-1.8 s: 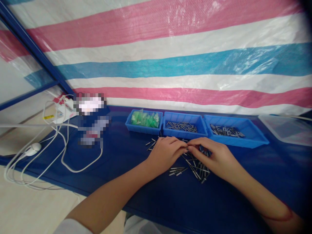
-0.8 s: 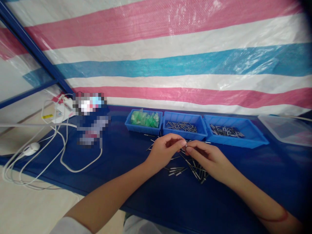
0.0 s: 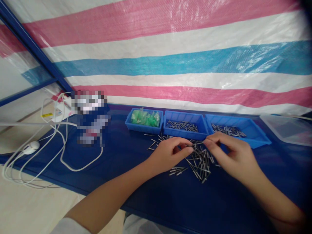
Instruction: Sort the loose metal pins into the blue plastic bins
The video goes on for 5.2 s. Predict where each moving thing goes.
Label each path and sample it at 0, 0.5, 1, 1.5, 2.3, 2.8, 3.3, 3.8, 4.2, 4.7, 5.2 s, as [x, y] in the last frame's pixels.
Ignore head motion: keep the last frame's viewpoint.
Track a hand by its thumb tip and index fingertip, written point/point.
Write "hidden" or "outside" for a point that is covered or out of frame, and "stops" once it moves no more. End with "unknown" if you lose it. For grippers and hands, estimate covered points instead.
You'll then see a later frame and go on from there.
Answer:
metal pin: hidden hidden hidden hidden [188, 142] [188, 142] [193, 142] [235, 120] hidden hidden hidden
left hand: [193, 151]/[192, 148] [198, 177]/[194, 152] [178, 141]/[181, 138] [178, 139]/[181, 134] [186, 143]/[187, 141] [188, 143]/[189, 142] [187, 144]/[189, 142] [198, 184]/[199, 154] [194, 172]/[196, 159] [194, 163]/[192, 160] [194, 153]/[195, 151]
right hand: [207, 142]/[209, 147] [233, 129]/[230, 127] [183, 167]/[177, 161] [179, 161]/[176, 162] [190, 148]/[186, 149] [189, 147]/[184, 147] [195, 147]/[195, 145] [234, 123]/[233, 118] [207, 140]/[203, 131] [197, 151]/[192, 153] [203, 152]/[195, 152]

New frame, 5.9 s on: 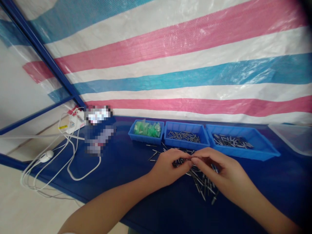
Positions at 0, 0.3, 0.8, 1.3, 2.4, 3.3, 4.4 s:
metal pin: hidden hidden hidden hidden hidden [187, 157] [232, 137]
left hand: [193, 164]/[195, 163] [198, 168]/[197, 166] [190, 160]/[188, 155] [191, 179]/[182, 159] [176, 162]/[183, 159] [185, 157]/[186, 155] [190, 197]/[193, 181]
right hand: [194, 162]/[191, 161] [194, 161]/[192, 161] [197, 160]/[194, 159] [225, 138]/[229, 135] [184, 170]/[181, 164] [187, 164]/[184, 159] [232, 136]/[237, 137]

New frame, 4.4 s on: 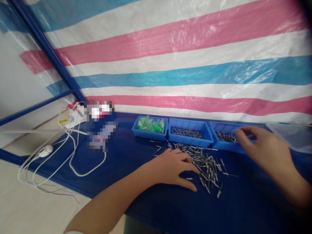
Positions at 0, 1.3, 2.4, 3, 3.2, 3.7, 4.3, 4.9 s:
metal pin: hidden [194, 150] [197, 154] [225, 127] hidden hidden hidden hidden
left hand: [198, 189]/[199, 173] [191, 151]/[192, 151] [203, 162]/[200, 160] [202, 176]/[196, 160] [194, 176]/[193, 166] [192, 159]/[194, 157] [194, 153]/[198, 148] [200, 157]/[196, 155]
right hand: [236, 132]/[239, 133] [202, 155]/[198, 152] [203, 159]/[200, 157] [234, 134]/[233, 138] [240, 132]/[242, 136] [203, 151]/[201, 149] [203, 151]/[199, 149] [202, 156]/[200, 155]

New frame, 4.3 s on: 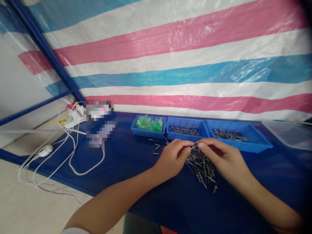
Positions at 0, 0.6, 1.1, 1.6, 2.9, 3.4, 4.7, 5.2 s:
metal pin: [194, 146] [192, 149] [206, 131] hidden hidden hidden hidden hidden
metal pin: hidden hidden hidden hidden [195, 148] [206, 132] hidden hidden
left hand: [191, 150]/[195, 145] [196, 153]/[193, 152] [194, 157]/[189, 143] [189, 157]/[187, 157] [196, 153]/[195, 151] [197, 160]/[193, 150] [192, 150]/[191, 145] [190, 147]/[191, 146]
right hand: [199, 147]/[196, 146] [198, 152]/[196, 151] [216, 137]/[214, 137] [221, 135]/[221, 131] [198, 152]/[196, 149] [215, 139]/[213, 139] [195, 154]/[190, 154] [194, 152]/[192, 152]

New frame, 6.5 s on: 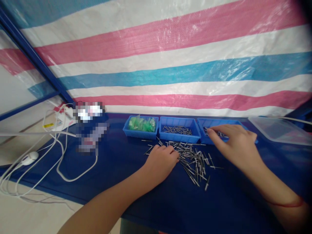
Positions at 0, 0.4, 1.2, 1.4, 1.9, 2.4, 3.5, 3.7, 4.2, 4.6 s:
metal pin: hidden [182, 147] [184, 147] [184, 147] [191, 142] hidden hidden hidden hidden hidden
left hand: [178, 160]/[176, 159] [182, 149]/[183, 148] [183, 148]/[183, 147] [182, 148]/[184, 147] [186, 158]/[185, 150] [182, 167]/[179, 163] [181, 153]/[178, 154] [183, 152]/[182, 153] [188, 157]/[183, 157] [185, 152]/[180, 151]
right hand: [209, 132]/[208, 132] [185, 155]/[181, 155] [183, 155]/[177, 154] [184, 155]/[179, 153] [199, 138]/[200, 147] [219, 129]/[222, 132] [185, 152]/[185, 152] [185, 152]/[183, 148] [186, 155]/[183, 156] [189, 152]/[186, 152]

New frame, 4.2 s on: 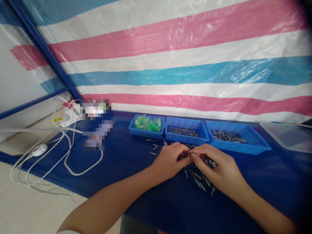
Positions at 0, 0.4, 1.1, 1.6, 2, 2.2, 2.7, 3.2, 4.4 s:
metal pin: hidden hidden hidden hidden hidden hidden [188, 157] [189, 149] [197, 147]
left hand: [197, 159]/[191, 159] [194, 154]/[188, 152] [187, 179]/[174, 167] [185, 171]/[186, 163] [188, 173]/[188, 171] [189, 175]/[188, 172] [188, 161]/[185, 159] [188, 149]/[186, 147] [192, 159]/[190, 153]
right hand: [194, 157]/[191, 158] [198, 154]/[195, 154] [221, 135]/[220, 134] [198, 150]/[195, 149] [195, 154]/[193, 154] [194, 154]/[193, 155] [191, 158]/[187, 157] [192, 156]/[186, 156] [204, 147]/[205, 148]

